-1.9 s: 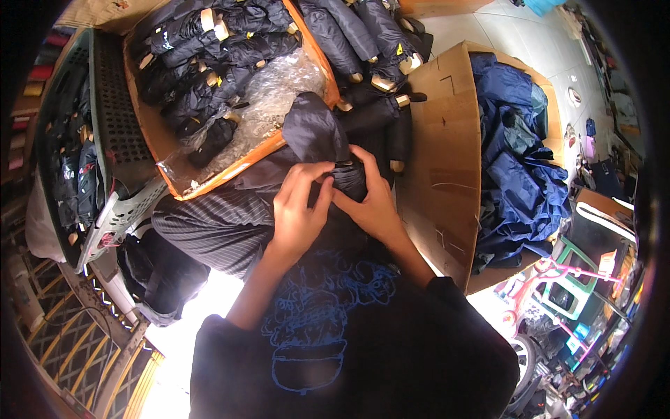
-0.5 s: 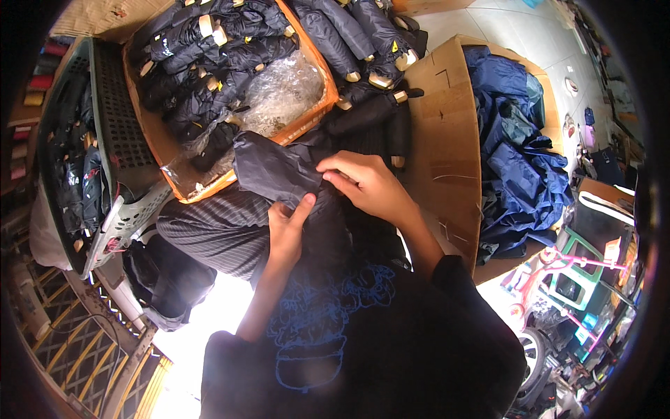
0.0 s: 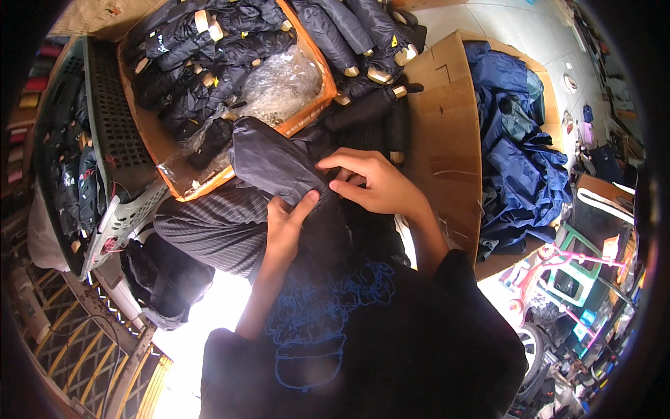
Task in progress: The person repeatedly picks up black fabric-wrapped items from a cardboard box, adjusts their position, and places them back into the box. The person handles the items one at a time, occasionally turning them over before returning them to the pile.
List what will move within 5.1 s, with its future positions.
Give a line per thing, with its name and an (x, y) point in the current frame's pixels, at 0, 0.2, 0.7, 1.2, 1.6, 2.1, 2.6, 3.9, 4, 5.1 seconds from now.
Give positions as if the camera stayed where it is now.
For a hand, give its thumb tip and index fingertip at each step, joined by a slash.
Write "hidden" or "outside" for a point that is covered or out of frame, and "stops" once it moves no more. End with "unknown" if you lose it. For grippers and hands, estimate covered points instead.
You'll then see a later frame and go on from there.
black folded umbrella in fabric sleeve: (291, 176) (290, 176) (290, 175) (289, 172) (284, 175) (298, 174) (307, 162) (294, 172) (295, 172) (303, 176)
left hand: (311, 192)/(306, 194) (309, 195)/(308, 188) (304, 191)/(303, 180) (300, 200)/(303, 189) (303, 196)/(297, 186) (310, 208)/(300, 185) (299, 203)/(297, 176) (308, 202)/(313, 178) (316, 201)/(318, 180) (313, 193)/(322, 173)
right hand: (336, 185)/(321, 168) (334, 189)/(318, 165) (323, 188)/(320, 183) (318, 198)/(320, 177) (315, 193)/(316, 178) (333, 209)/(329, 197) (324, 190)/(318, 183) (310, 214)/(310, 188) (312, 216)/(313, 190) (314, 234)/(321, 204)

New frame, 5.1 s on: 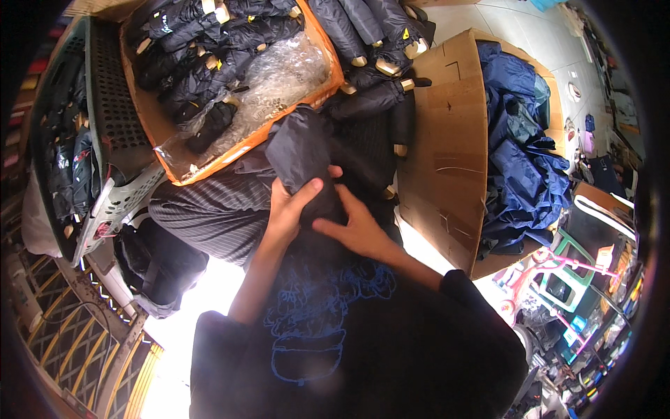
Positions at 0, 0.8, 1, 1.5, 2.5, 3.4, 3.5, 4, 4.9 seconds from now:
black folded umbrella in fabric sleeve: (306, 163) (246, 154) (249, 151) (252, 150) (245, 137) (209, 169) (209, 174) (210, 148) (192, 154)
left hand: (316, 181)/(326, 161) (286, 166)/(278, 147) (290, 168)/(286, 149) (298, 185)/(293, 148) (278, 172)/(270, 136) (253, 200)/(256, 155) (257, 205)/(256, 153) (240, 200)/(246, 130) (246, 187)/(218, 137)
right hand: (314, 223)/(321, 193) (286, 222)/(302, 161) (286, 216)/(301, 158) (290, 212)/(291, 165) (274, 206)/(279, 150) (265, 219)/(269, 169) (267, 220)/(268, 169) (255, 213)/(259, 142) (249, 215)/(244, 148)

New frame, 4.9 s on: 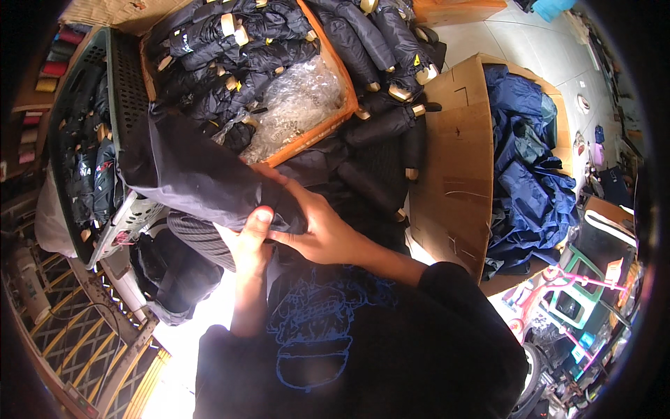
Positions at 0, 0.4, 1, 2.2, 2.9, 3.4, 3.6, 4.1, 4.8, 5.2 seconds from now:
black folded umbrella in fabric sleeve: (215, 178) (225, 181) (228, 173) (253, 138) (254, 153) (228, 166) (221, 174) (236, 161) (281, 139) (284, 130)
left hand: (265, 211)/(238, 162) (275, 211)/(267, 159) (213, 173)/(247, 155) (235, 179)/(217, 146) (295, 180)/(288, 164) (241, 192)/(237, 139) (228, 191)/(221, 136) (283, 193)/(265, 155) (277, 169)/(250, 151) (289, 176)/(281, 165)
right hand: (267, 236)/(263, 174) (275, 233)/(273, 182) (273, 214)/(282, 160) (278, 191)/(289, 159) (279, 206)/(298, 164) (272, 208)/(273, 164) (272, 209)/(271, 167) (279, 204)/(281, 168) (299, 182)/(302, 161) (297, 182)/(310, 155)

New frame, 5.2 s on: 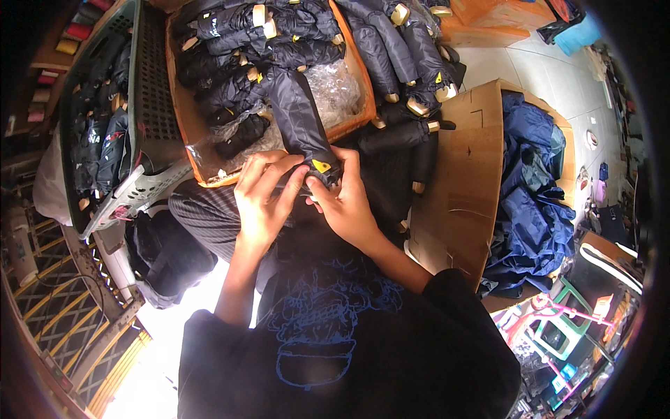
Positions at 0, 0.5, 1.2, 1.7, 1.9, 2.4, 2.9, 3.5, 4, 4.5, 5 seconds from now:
black folded umbrella in fabric sleeve: (304, 126) (316, 118) (317, 122) (328, 111) (321, 114) (280, 132) (258, 130) (262, 149) (254, 169) (272, 140) (288, 122)
left hand: (301, 171)/(296, 160) (306, 156)/(301, 148) (319, 162)/(315, 159) (319, 160)/(316, 150) (316, 160)/(314, 157) (274, 163)/(264, 122) (291, 164)/(288, 132) (297, 189)/(302, 161) (233, 164)/(257, 134) (233, 130)/(224, 113) (289, 160)/(284, 155)
right hand: (309, 179)/(324, 154) (320, 168)/(339, 139) (327, 161)/(337, 146) (329, 161)/(345, 142) (330, 160)/(345, 141) (318, 168)/(313, 145) (299, 189)/(289, 176) (301, 206)/(299, 159) (298, 200)/(297, 186) (304, 188)/(307, 182) (309, 179)/(315, 169)

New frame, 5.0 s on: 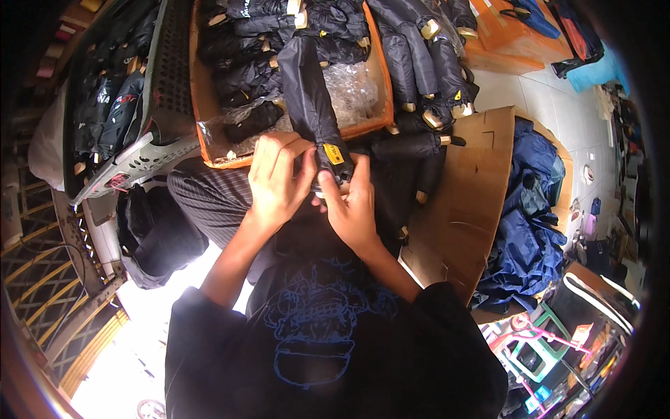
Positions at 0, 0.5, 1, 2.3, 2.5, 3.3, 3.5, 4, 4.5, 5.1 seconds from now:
black folded umbrella in fabric sleeve: (313, 113) (329, 123) (345, 111) (359, 107) (365, 108) (362, 109) (370, 105) (360, 102) (355, 102) (339, 99)
left hand: (309, 151)/(307, 145) (317, 172)/(322, 168) (333, 164)/(329, 150) (341, 136)/(346, 128) (341, 136)/(348, 125) (339, 131)/(347, 125) (340, 137)/(349, 129) (346, 131)/(345, 123) (335, 135)/(347, 126) (331, 147)/(330, 135)
right hand: (325, 173)/(331, 164) (335, 169)/(338, 169) (340, 164)/(353, 159) (358, 143)/(366, 144) (362, 140)/(370, 143) (362, 140)/(371, 138) (368, 135)/(376, 138) (362, 137)/(371, 137) (356, 137)/(368, 135) (342, 140)/(352, 139)

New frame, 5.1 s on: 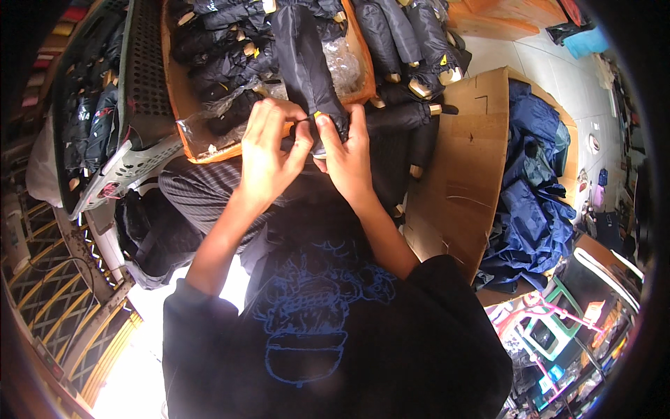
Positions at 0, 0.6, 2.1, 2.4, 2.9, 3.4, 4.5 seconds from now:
black folded umbrella in fabric sleeve: (309, 76) (305, 80) (258, 89) (253, 98) (217, 104) (366, 132) (297, 152)
left hand: (305, 127)/(301, 115) (291, 119)/(289, 113) (254, 108)/(273, 85) (284, 136)/(275, 119) (269, 150)/(258, 113) (359, 188)/(344, 152) (275, 149)/(261, 132)
right hand: (317, 119)/(330, 116) (313, 116)/(329, 114) (291, 135)/(286, 112) (284, 146)/(287, 126) (268, 167)/(265, 151) (355, 158)/(368, 116) (310, 155)/(321, 151)

